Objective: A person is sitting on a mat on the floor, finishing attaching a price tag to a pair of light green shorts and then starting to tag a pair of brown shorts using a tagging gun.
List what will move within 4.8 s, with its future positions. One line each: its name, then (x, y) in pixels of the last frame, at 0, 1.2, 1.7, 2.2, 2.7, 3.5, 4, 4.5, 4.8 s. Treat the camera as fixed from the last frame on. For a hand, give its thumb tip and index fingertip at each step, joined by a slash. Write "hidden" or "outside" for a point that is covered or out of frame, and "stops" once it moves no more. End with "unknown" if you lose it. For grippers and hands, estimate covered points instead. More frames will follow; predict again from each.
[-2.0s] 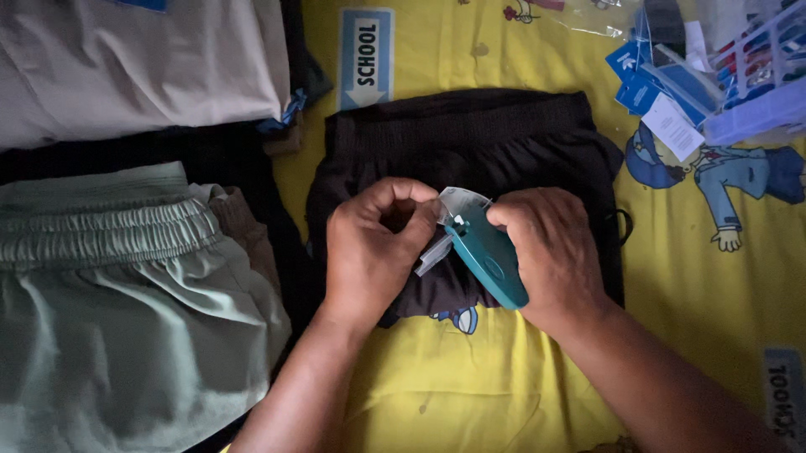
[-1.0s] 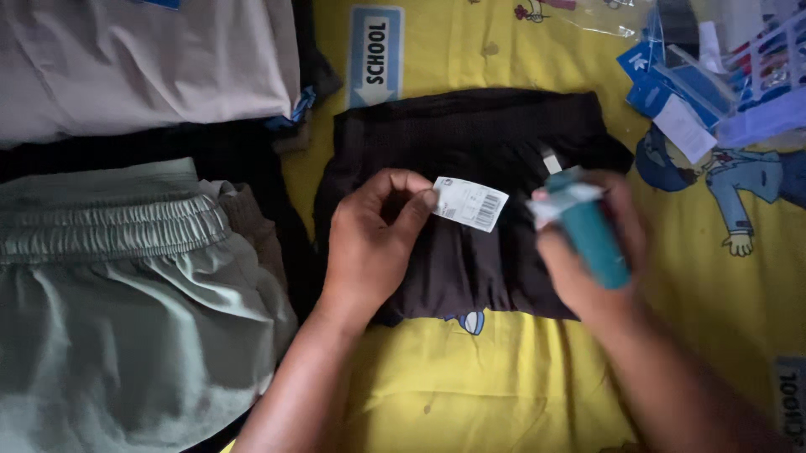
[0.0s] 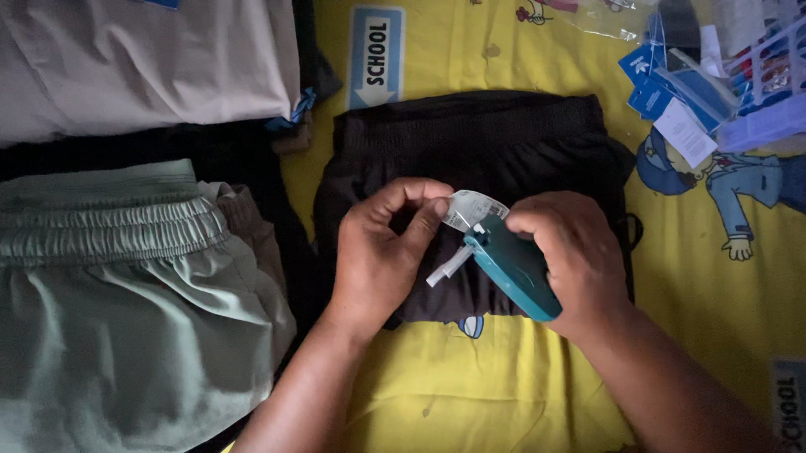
teal tagging gun: (510, 264) (495, 263) (493, 263) (518, 271) (579, 245) (577, 233) (550, 249) (548, 252) (544, 255)
white barcode price tag: (476, 210) (480, 199) (476, 201) (494, 209) (546, 176) (539, 171) (514, 192) (509, 195) (508, 197)
left hand: (444, 203)/(450, 192) (453, 208)/(460, 207) (452, 205)/(462, 199) (469, 219)/(478, 217) (454, 210)/(449, 205) (434, 212)/(438, 209) (452, 209)/(438, 213) (433, 200)/(446, 194) (457, 223)/(431, 209)
right hand: (499, 249)/(508, 220) (513, 243)/(502, 222) (517, 218)/(499, 215) (501, 248)/(505, 225) (562, 215)/(568, 200) (564, 219)/(567, 193) (541, 236)/(543, 212) (542, 236)/(539, 215) (538, 237)/(535, 216)

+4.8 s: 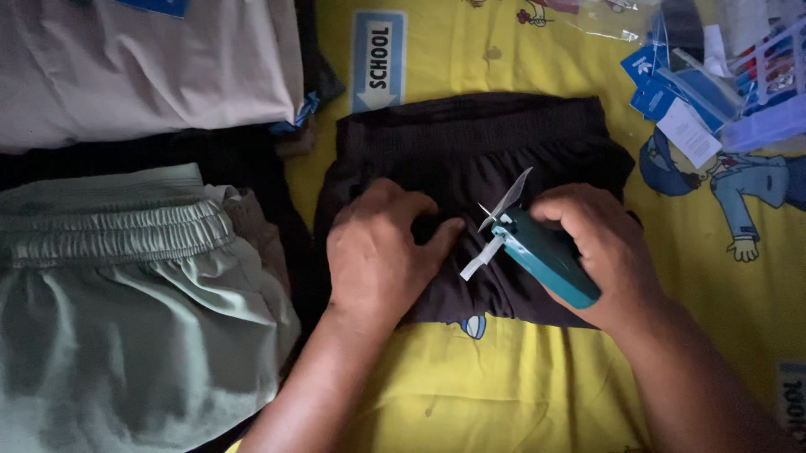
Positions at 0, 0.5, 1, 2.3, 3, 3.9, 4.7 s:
teal tagging gun: (544, 257) (543, 261) (572, 249) (574, 251) (574, 248) (527, 229) (567, 205)
white barcode price tag: (508, 199) (504, 203) (524, 187) (523, 191) (526, 187) (484, 170) (512, 158)
left hand: (457, 225)/(431, 211) (448, 228)/(455, 214) (458, 237)/(455, 211) (470, 231)/(462, 233) (445, 215)/(442, 215) (469, 220)/(456, 204) (463, 239)/(447, 213)
right hand: (538, 239)/(535, 218) (530, 242)/(531, 222) (553, 226)/(551, 208) (556, 226)/(551, 216) (553, 228)/(551, 212) (472, 231)/(504, 202) (505, 217)/(515, 205)

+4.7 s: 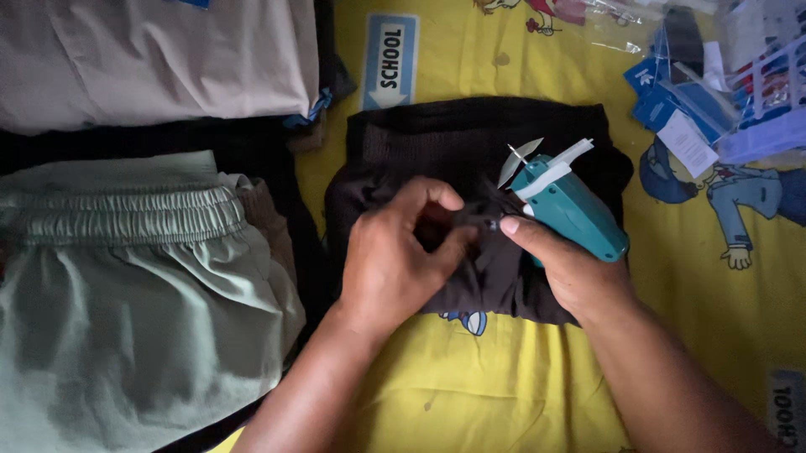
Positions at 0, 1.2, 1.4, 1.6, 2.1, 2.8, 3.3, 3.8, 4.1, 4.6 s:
teal tagging gun: (569, 208) (560, 218) (548, 245) (544, 266) (535, 264) (546, 267) (554, 264) (560, 259) stops
white barcode price tag: (518, 160) (515, 163) (509, 178) (506, 200) (503, 203) (504, 200) (504, 199) (504, 195) (505, 195) (521, 205)
left hand: (468, 236)/(453, 210) (455, 214)/(459, 226) (452, 212)/(462, 223) (454, 210)/(463, 218) (456, 208)/(467, 219) (473, 233)/(473, 216) (479, 248)/(481, 233) (476, 244)/(475, 224) (479, 245)/(480, 232) (491, 253)/(490, 238)
right hand: (508, 217)/(519, 206) (508, 219)/(521, 208) (518, 220)/(529, 207) (541, 230)/(536, 231) (528, 238)/(522, 230) (506, 254)/(517, 231) (510, 258)/(509, 235) (505, 266)/(516, 243) (503, 270)/(514, 245) (504, 268)/(512, 249)

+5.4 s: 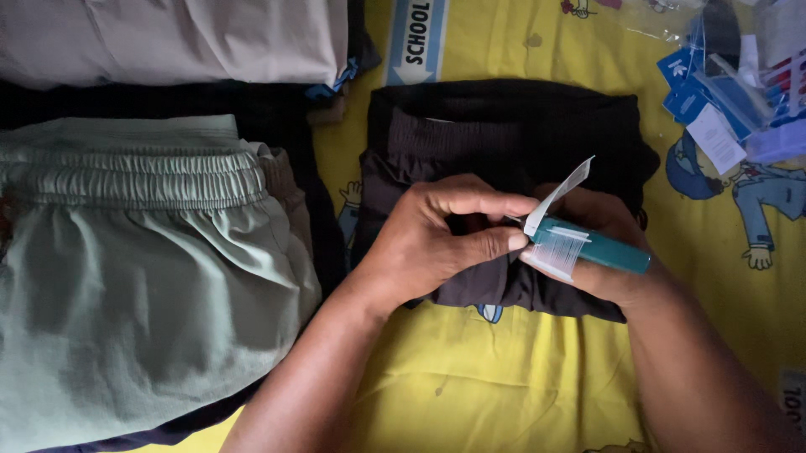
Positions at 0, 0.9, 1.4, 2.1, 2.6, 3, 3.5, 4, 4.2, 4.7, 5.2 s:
teal tagging gun: (589, 247) (589, 240) (605, 245) (737, 235) (701, 185) (738, 200) stops
white barcode price tag: (558, 194) (554, 187) (556, 182) (538, 186) (536, 181) (536, 181) (528, 248) (519, 261) (500, 250) (515, 240) (540, 235)
left hand: (524, 243)/(536, 204) (519, 238)/(533, 203) (506, 222)/(517, 198) (492, 212)/(512, 191) (483, 231)/(492, 175) (514, 246)/(497, 159) (471, 201)/(488, 159) (487, 200)/(503, 154) (486, 220)/(490, 158) stops
right hand: (529, 252)/(530, 231) (527, 241)/(519, 230) (553, 250)/(549, 219) (660, 251)/(663, 207) (685, 226)/(720, 172) (590, 179)/(590, 155) (544, 251)/(556, 260) (514, 249)/(524, 203) (483, 272)/(500, 186) (501, 288)/(517, 266) (573, 239)/(565, 236)

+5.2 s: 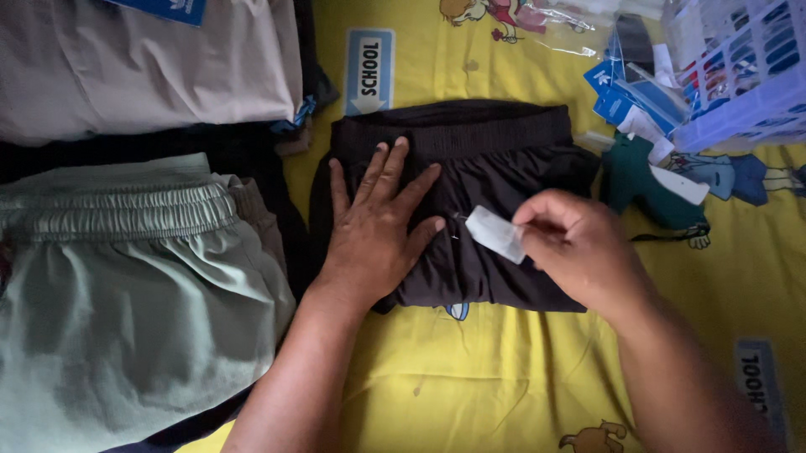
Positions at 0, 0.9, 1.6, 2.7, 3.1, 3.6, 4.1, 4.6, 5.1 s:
white barcode price tag: (496, 234) (470, 238) (465, 221) (476, 248) stops
left hand: (442, 223)/(438, 169) (463, 268)/(453, 180) (450, 282)/(449, 183) (447, 262)/(450, 183) (461, 245)/(442, 159) (473, 266)/(467, 188) (468, 267)/(464, 187) (468, 269)/(455, 168) (468, 271)/(456, 175)
right hand: (525, 235)/(517, 233) (464, 256)/(460, 243) (455, 238)/(450, 236) (448, 261)/(454, 186) (481, 242)/(481, 174) (566, 189)/(565, 172) (518, 213)/(503, 157) (461, 218)/(452, 194) (572, 155)/(654, 93)

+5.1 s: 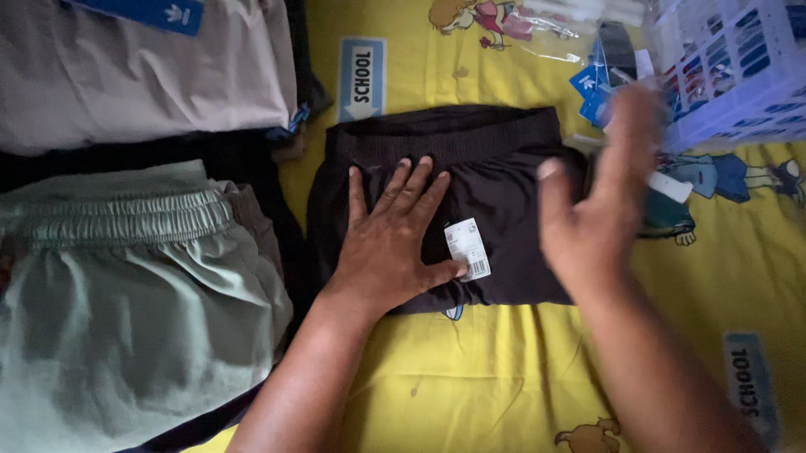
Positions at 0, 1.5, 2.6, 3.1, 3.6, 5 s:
white barcode price tag: (467, 249) (467, 249) (467, 249) (467, 249) (467, 249) (485, 241)
dark brown folded shorts: (448, 208) (449, 204) (453, 207) (455, 213) (449, 201) (468, 207)
left hand: (461, 271)/(447, 177) (425, 215)/(380, 140) (462, 314)/(416, 213) (428, 225)/(404, 181) (364, 155)/(311, 114) (336, 179)/(326, 140)
right hand: (557, 155)/(631, 94) (434, 249)/(429, 192) (474, 292)/(493, 215) (521, 222)/(545, 176) (521, 164)/(557, 124) (540, 133)/(559, 128)

